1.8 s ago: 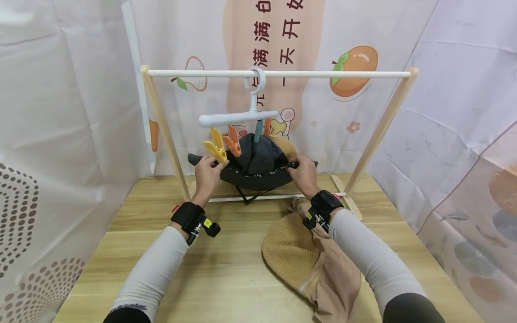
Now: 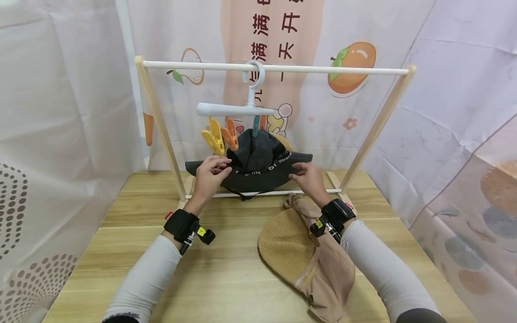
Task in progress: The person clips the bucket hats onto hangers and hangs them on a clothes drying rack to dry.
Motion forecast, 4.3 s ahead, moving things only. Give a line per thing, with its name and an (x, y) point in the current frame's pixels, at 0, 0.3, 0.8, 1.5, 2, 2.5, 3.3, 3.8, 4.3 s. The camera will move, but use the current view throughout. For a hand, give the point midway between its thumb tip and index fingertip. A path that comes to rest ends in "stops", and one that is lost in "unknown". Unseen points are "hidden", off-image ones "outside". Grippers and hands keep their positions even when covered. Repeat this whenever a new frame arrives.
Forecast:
left hand: (235, 164) (240, 175) (241, 184) (246, 194) (248, 200) (253, 207) (261, 218) (268, 226) (273, 234)
right hand: (296, 171) (295, 180) (292, 191) (290, 205) (290, 211) (290, 220) (286, 235) (284, 250) (282, 261)

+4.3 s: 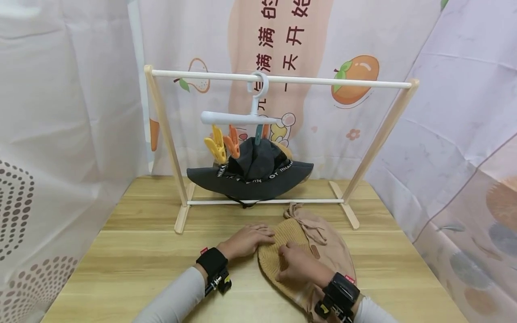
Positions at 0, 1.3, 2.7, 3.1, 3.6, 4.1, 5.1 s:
left hand: (272, 242) (274, 247) (274, 249) (273, 249) (273, 256) (272, 257) (272, 238)
right hand: (281, 269) (275, 274) (283, 272) (283, 272) (288, 271) (288, 267) (285, 254)

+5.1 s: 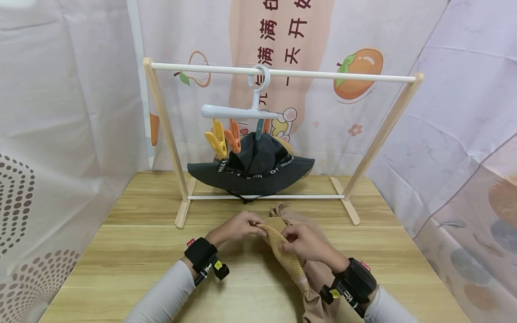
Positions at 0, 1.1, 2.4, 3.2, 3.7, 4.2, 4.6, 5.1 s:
tan woven bucket hat with cloth brim: (301, 260) (299, 252) (284, 235) (272, 225) (267, 220) (257, 217) (253, 216) (250, 209)
left hand: (273, 234) (274, 218) (266, 206) (257, 192) (251, 190) (244, 186) (240, 182) (239, 176)
right hand: (285, 250) (290, 236) (282, 224) (278, 215) (278, 209) (276, 205) (269, 204) (265, 195)

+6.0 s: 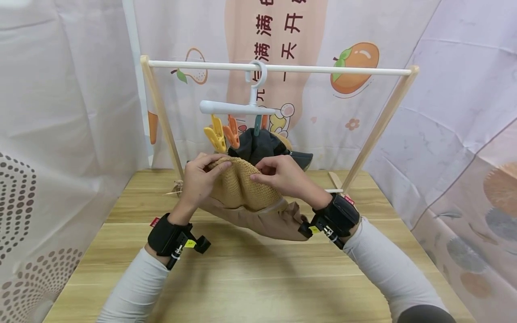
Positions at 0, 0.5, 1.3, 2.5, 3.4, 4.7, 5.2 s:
tan woven bucket hat with cloth brim: (246, 197) (245, 196) (245, 194) (247, 189) (248, 190) (240, 183) (232, 183)
left hand: (232, 161) (232, 159) (233, 158) (231, 146) (232, 151) (223, 147) (209, 148)
right hand: (256, 178) (255, 173) (230, 130) (233, 134) (237, 144) (247, 166) (253, 179)

